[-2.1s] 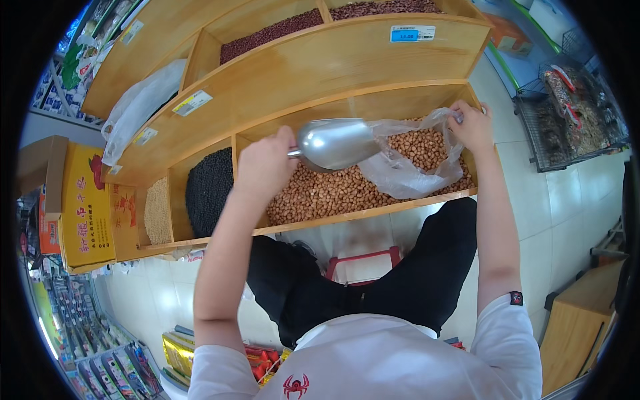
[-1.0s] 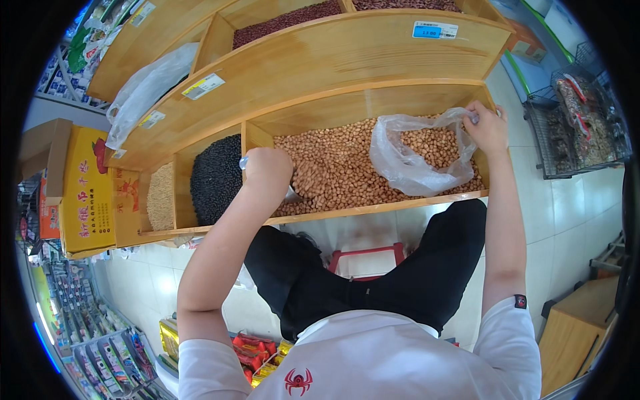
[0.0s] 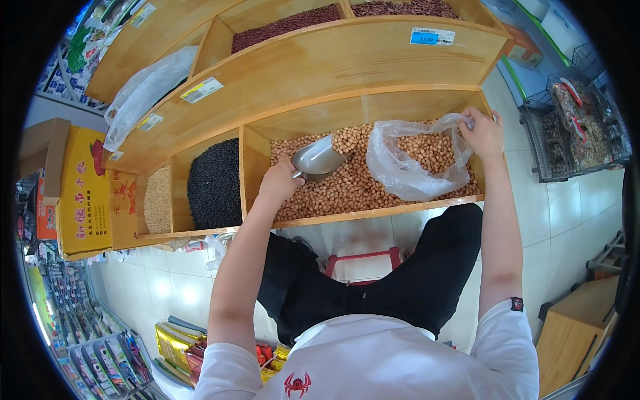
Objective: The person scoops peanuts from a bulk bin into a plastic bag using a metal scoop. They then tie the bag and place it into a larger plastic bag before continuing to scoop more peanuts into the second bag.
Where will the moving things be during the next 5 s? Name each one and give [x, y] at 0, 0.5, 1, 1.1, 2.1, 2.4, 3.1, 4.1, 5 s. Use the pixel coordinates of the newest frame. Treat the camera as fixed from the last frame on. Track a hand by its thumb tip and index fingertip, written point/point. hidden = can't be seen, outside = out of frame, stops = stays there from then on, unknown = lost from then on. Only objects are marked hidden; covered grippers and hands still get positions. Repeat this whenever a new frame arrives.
metal scoop: [319, 158] [321, 157] [323, 146] [322, 144] [388, 148] [340, 143] [318, 171] [324, 146] [381, 156]
left hand: [303, 182]/[289, 170] [303, 190]/[291, 179] [305, 184]/[296, 173] [305, 180]/[298, 169] [348, 158]/[342, 146] [302, 164]/[292, 151] [295, 191]/[285, 177] [308, 181]/[299, 171] [345, 161]/[339, 149]

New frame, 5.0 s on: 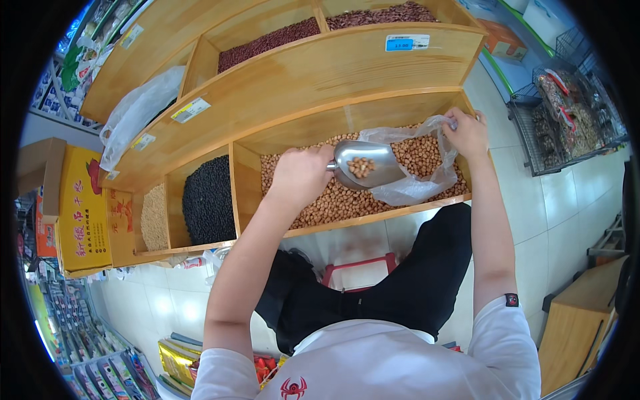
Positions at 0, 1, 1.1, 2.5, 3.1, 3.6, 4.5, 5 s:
metal scoop: [366, 164] [301, 186] [302, 184] [314, 165] [318, 151] [352, 158] [298, 171] [309, 178]
left hand: [331, 171]/[324, 160] [279, 203]/[268, 194] [281, 202]/[269, 194] [296, 198]/[287, 194] [293, 184]/[285, 178] [315, 169]/[310, 158] [275, 193]/[264, 184] [286, 202]/[275, 187]

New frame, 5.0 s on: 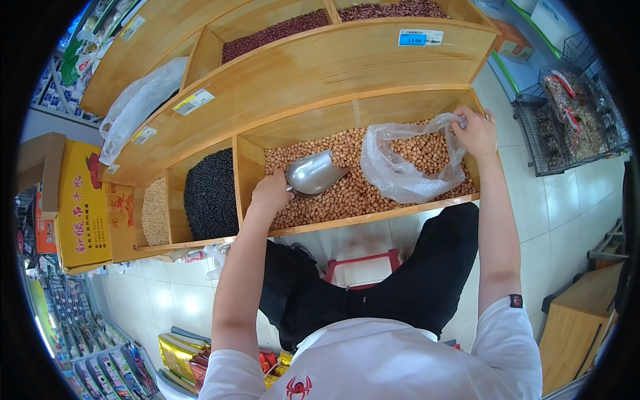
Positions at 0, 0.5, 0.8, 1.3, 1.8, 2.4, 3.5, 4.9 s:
metal scoop: [314, 173] [320, 169] [321, 164] [321, 153] [348, 157] [376, 146] [324, 174] [342, 160]
left hand: [290, 196]/[279, 182] [296, 197]/[286, 185] [299, 197]/[288, 185] [300, 184]/[290, 173] [303, 172]/[298, 162] [332, 152]/[328, 141] [297, 198]/[288, 186] [300, 174]/[296, 166]

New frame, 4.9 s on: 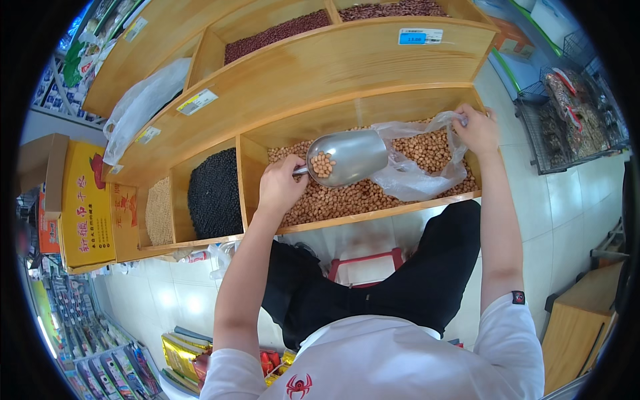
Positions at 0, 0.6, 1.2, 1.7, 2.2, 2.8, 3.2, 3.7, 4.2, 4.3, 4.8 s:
metal scoop: [346, 158] [377, 155] [304, 166] [321, 161] [321, 160] [324, 147] [360, 158] [376, 148] [319, 149] [310, 158] [318, 170]
left hand: [304, 172]/[300, 164] [334, 166]/[329, 154] [279, 188]/[270, 178] [297, 182]/[289, 171] [305, 192]/[292, 179] [302, 175]/[292, 165] [313, 165]/[309, 154] [332, 150]/[328, 141] [292, 174]/[280, 165] [284, 181]/[274, 172] [293, 187]/[285, 178]

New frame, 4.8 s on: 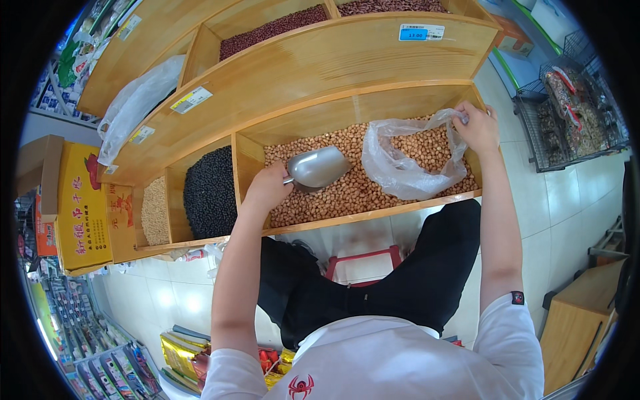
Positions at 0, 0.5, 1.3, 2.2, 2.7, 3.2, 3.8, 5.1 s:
metal scoop: [316, 168] [323, 159] [324, 135] [377, 143] [334, 139] [311, 187] [328, 167] [347, 149]
left hand: [291, 185]/[283, 175] [306, 187]/[293, 175] [297, 163]/[287, 155] [328, 141]/[330, 135] [294, 158]/[286, 146] [276, 197]/[271, 182] [301, 188]/[292, 176] [305, 166]/[301, 157]

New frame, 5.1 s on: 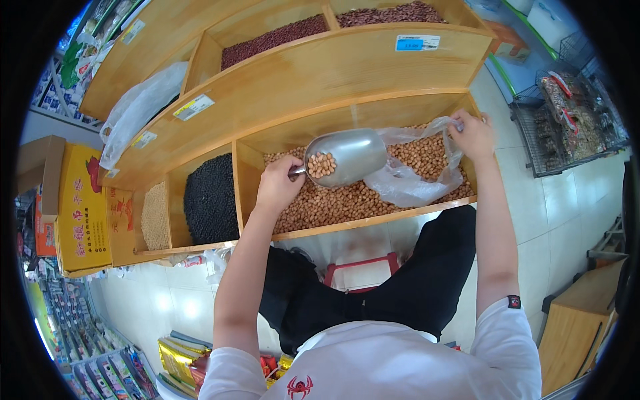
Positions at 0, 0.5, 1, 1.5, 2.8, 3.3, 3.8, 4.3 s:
metal scoop: [344, 157] [387, 156] [320, 153] [303, 193] [322, 160] [322, 153] [366, 162] [376, 157]
left hand: [303, 174]/[299, 165] [346, 167]/[344, 154] [291, 178]/[281, 168] [271, 207]/[265, 194] [299, 194]/[290, 185] [301, 188]/[293, 176] [324, 169]/[319, 158] [333, 165]/[329, 153]

